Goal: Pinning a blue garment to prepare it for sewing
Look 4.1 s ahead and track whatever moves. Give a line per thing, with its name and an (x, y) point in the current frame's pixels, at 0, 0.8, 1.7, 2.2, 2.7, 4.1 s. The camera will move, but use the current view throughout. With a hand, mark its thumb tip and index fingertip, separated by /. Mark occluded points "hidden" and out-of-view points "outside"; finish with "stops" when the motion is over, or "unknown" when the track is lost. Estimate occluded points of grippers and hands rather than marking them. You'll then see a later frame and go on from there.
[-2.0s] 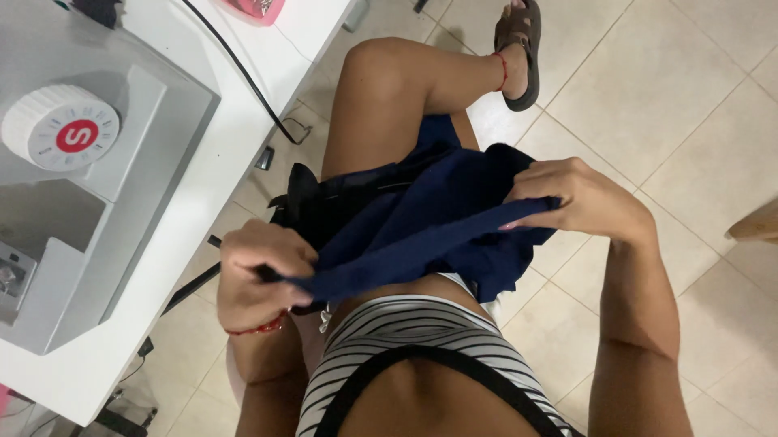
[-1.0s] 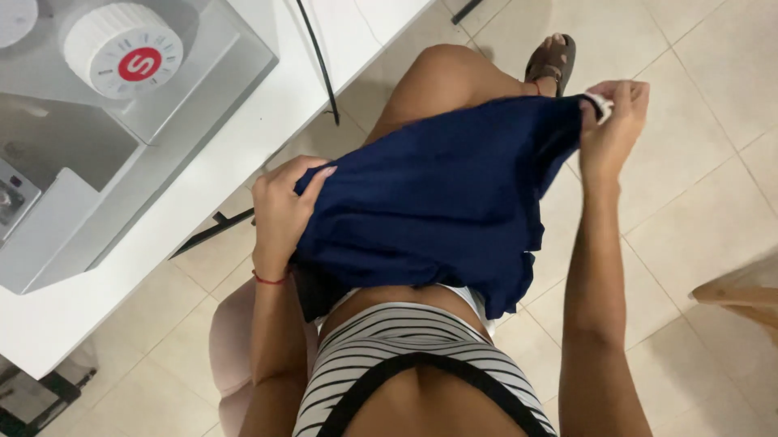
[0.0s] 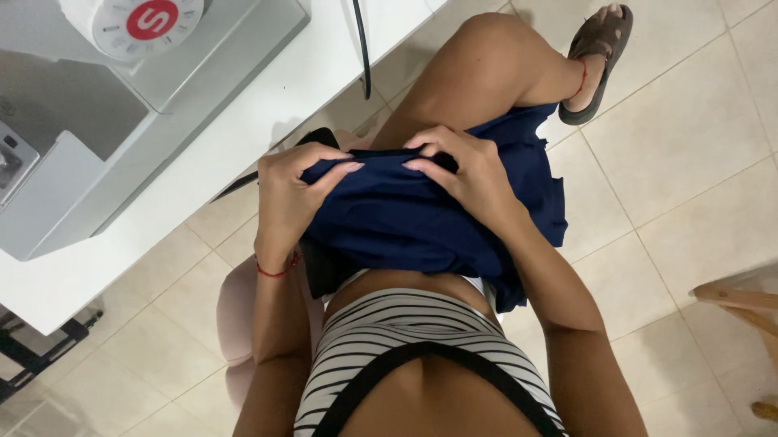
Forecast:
left hand: (362, 162)/(357, 159) (366, 184)/(352, 180) (371, 187)/(357, 187) (369, 188)/(357, 186) (363, 187)/(349, 187) (365, 183)/(350, 181)
right hand: (406, 163)/(406, 148) (408, 191)/(424, 189) (426, 168)/(443, 160) (423, 166)/(442, 158) (419, 162)/(419, 124) (414, 160)/(413, 151)

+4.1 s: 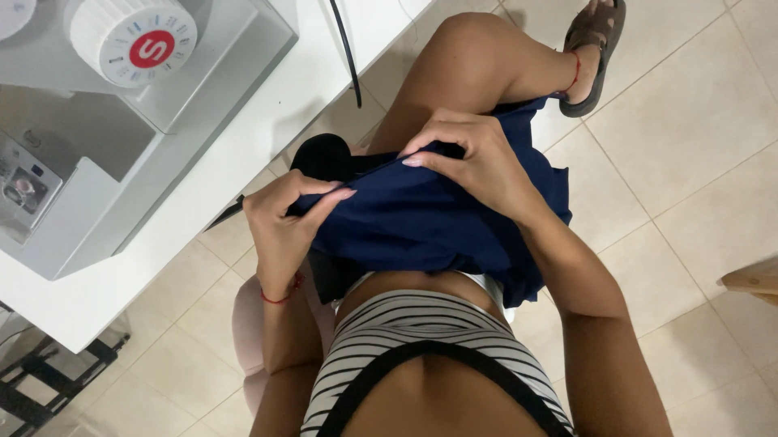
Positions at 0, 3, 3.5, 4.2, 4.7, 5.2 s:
navy blue garment: (428, 218) (432, 197) (428, 206) (458, 203) stops
straight sewing pin: hidden hidden (403, 164) (409, 187) (401, 196) (411, 193)
left hand: (358, 187)/(343, 186) (398, 161)/(394, 156) (396, 162)/(397, 161) (408, 172)/(413, 171) (410, 174)/(415, 172) (411, 176)/(407, 160)

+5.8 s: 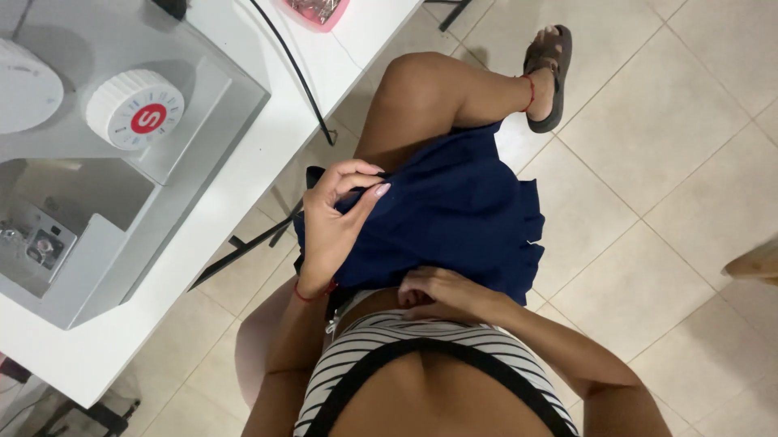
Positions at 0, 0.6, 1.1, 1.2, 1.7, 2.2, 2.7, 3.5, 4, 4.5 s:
navy blue garment: (432, 216) (445, 222) (429, 232) (428, 231) (430, 226) (428, 223) (428, 226) (419, 234) (404, 214) (407, 202)
left hand: (385, 184)/(376, 173) (395, 181)/(394, 158) (383, 203)/(393, 186) (382, 206)/(391, 185) (376, 207)/(383, 188) (366, 200)/(370, 184) (361, 196)/(363, 181) (433, 191)/(425, 180) (394, 147)/(391, 143) (387, 148)/(385, 143)
right hand: (402, 320)/(403, 302) (419, 260)/(426, 260) (429, 190)/(431, 187) (432, 197)/(433, 196) (428, 192)/(435, 190) (430, 177)/(443, 177) (426, 167)/(422, 160) (441, 174)/(435, 170) (397, 129)/(394, 121) outside

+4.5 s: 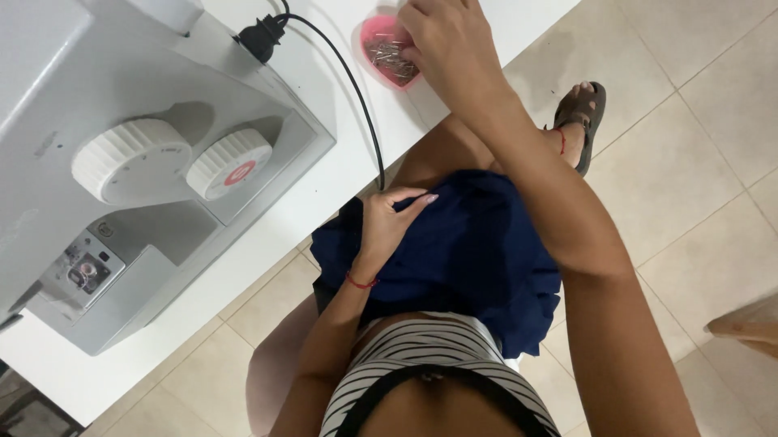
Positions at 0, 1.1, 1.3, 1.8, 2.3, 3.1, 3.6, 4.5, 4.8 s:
navy blue garment: (447, 255) (448, 256) (448, 257) (449, 260) (448, 259) (463, 265) stops
left hand: (434, 200)/(432, 194) (439, 202)/(436, 194) (439, 202)/(437, 195) (438, 203)/(436, 197) (434, 202)/(432, 196) (443, 206)/(449, 199) (451, 214)/(460, 208) (444, 210)/(451, 201) (448, 215)/(455, 205)
right hand: (424, 40)/(420, 42) (430, 36)/(417, 41) (421, 39)/(411, 46) (394, 45)/(393, 38) (417, 48)/(432, 60) (437, 227)/(439, 221) (435, 223)/(437, 220) (463, 216)/(479, 210) (486, 205)/(482, 196)

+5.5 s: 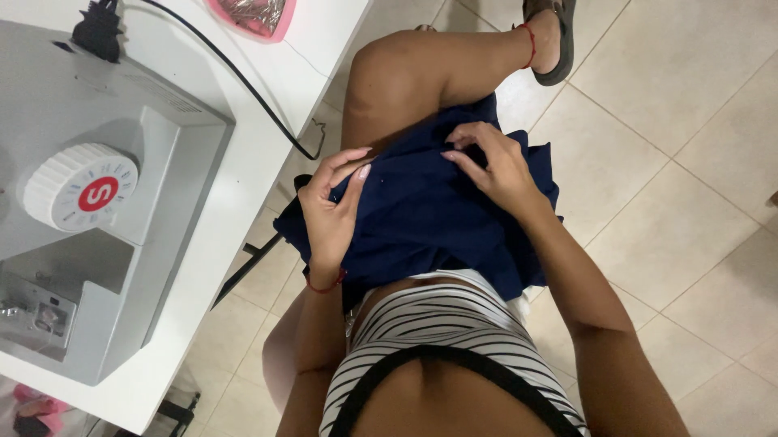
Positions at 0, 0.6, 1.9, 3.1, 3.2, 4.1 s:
navy blue garment: (423, 209) (423, 212) (418, 235) (404, 199) stops
straight sewing pin: (383, 180) (376, 188) (381, 217) (352, 174) stops
left hand: (366, 165)/(366, 150) (360, 177)/(361, 160) (397, 179)/(389, 174) (358, 140)/(359, 130) stops
right hand: (447, 151)/(450, 138) (424, 132)/(410, 124) (416, 135)/(419, 134) outside/(275, 5) outside outside

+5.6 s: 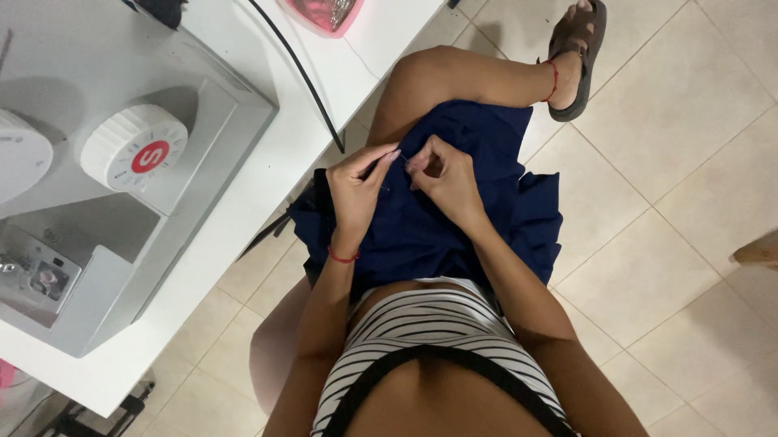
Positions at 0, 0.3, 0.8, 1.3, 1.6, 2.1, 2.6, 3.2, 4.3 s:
navy blue garment: (432, 212) (433, 212) (432, 211) (431, 214) (437, 224) (454, 238) (449, 241) (427, 213) (400, 252)
straight sewing pin: (387, 189) (387, 191) (388, 192) (392, 199) (377, 209) hidden hidden hidden hidden
left hand: (396, 151)/(400, 144) (404, 157)/(409, 150) (398, 154)/(400, 144) (403, 161)/(398, 139) (400, 177)/(402, 157) (445, 210)/(440, 218) (325, 327)/(302, 320) (306, 243)/(295, 250) (303, 250)/(292, 242)
right hand: (408, 169)/(412, 165) (408, 166)/(412, 162) (404, 171)/(408, 165) (420, 161)/(431, 141) (437, 168)/(436, 156) (479, 179)/(469, 167) (549, 157)/(539, 148) (536, 85)/(519, 63) (357, 225)/(354, 216)

